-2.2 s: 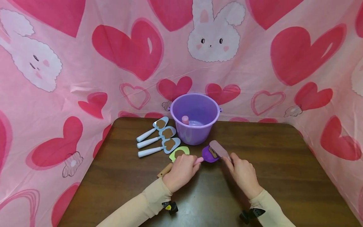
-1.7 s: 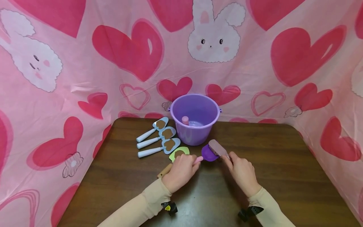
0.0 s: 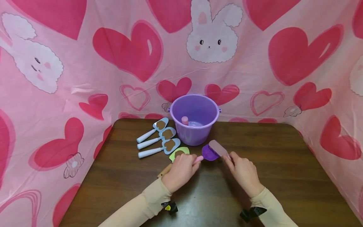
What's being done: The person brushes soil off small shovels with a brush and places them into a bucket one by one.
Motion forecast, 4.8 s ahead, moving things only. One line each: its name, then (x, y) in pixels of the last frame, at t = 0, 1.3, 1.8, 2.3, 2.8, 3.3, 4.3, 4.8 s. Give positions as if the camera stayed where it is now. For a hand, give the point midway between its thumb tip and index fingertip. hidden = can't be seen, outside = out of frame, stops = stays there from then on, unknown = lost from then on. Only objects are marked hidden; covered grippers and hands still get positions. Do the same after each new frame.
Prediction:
pink scrub brush: (221, 151) (218, 153) (215, 155) (224, 149) (221, 151) (222, 149) (229, 147) (225, 160)
right hand: (229, 162) (227, 163) (225, 166) (230, 161) (229, 163) (230, 161) (237, 159) (229, 170)

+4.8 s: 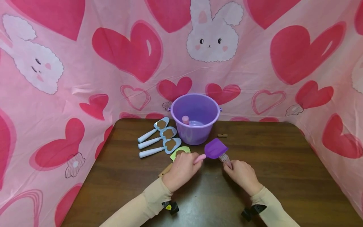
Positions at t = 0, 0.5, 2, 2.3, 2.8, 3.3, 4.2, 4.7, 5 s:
pink scrub brush: (226, 160) (221, 161) (221, 161) (227, 159) (231, 157) (224, 159) (225, 159) (233, 156) (224, 158)

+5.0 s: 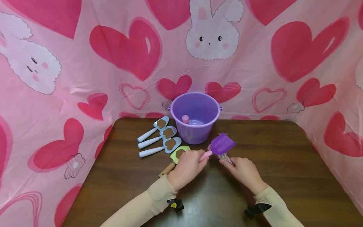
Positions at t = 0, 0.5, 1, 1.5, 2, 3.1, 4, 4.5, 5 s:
purple shovel with pink handle: (216, 148) (214, 151) (217, 148) (216, 150) (217, 149) (216, 149) (213, 149) (212, 143) (201, 117)
pink scrub brush: (225, 157) (234, 154) (228, 156) (235, 154) (234, 154) (236, 152) stops
left hand: (207, 161) (204, 163) (208, 160) (205, 164) (206, 163) (205, 163) (202, 163) (200, 157) (191, 131)
right hand: (229, 167) (235, 163) (230, 166) (236, 163) (236, 163) (237, 162) (241, 162) stops

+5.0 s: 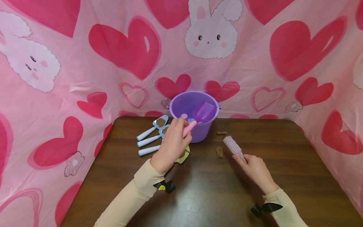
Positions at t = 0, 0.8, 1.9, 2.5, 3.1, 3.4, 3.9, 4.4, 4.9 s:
purple shovel with pink handle: (200, 116) hidden (181, 116) stops
pink scrub brush: (235, 148) (232, 150) (233, 149) (230, 152) (226, 155) (222, 155) (210, 158) (210, 156) (212, 153)
green shovel with wooden handle: (183, 158) (183, 158) (182, 156) (180, 156) (180, 156) (189, 158) (200, 157) (202, 156) (201, 154)
left hand: (190, 129) (192, 117) (174, 162) (169, 168) (170, 169) (177, 169) (190, 169) (193, 166) (192, 165)
right hand: (239, 161) (236, 164) (234, 163) (234, 165) (232, 167) (230, 164) (218, 167) (217, 166) (219, 164)

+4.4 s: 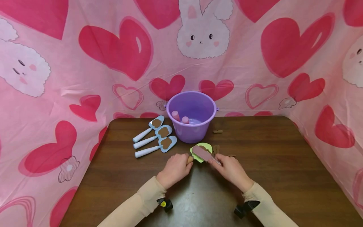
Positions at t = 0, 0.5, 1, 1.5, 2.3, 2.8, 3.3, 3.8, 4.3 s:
pink scrub brush: (206, 155) (208, 153) (205, 153) (209, 150) (208, 151) (205, 152) (211, 148) (208, 151) (214, 146)
right hand: (213, 165) (215, 163) (213, 163) (216, 161) (216, 161) (214, 162) (219, 159) (217, 162) (222, 159)

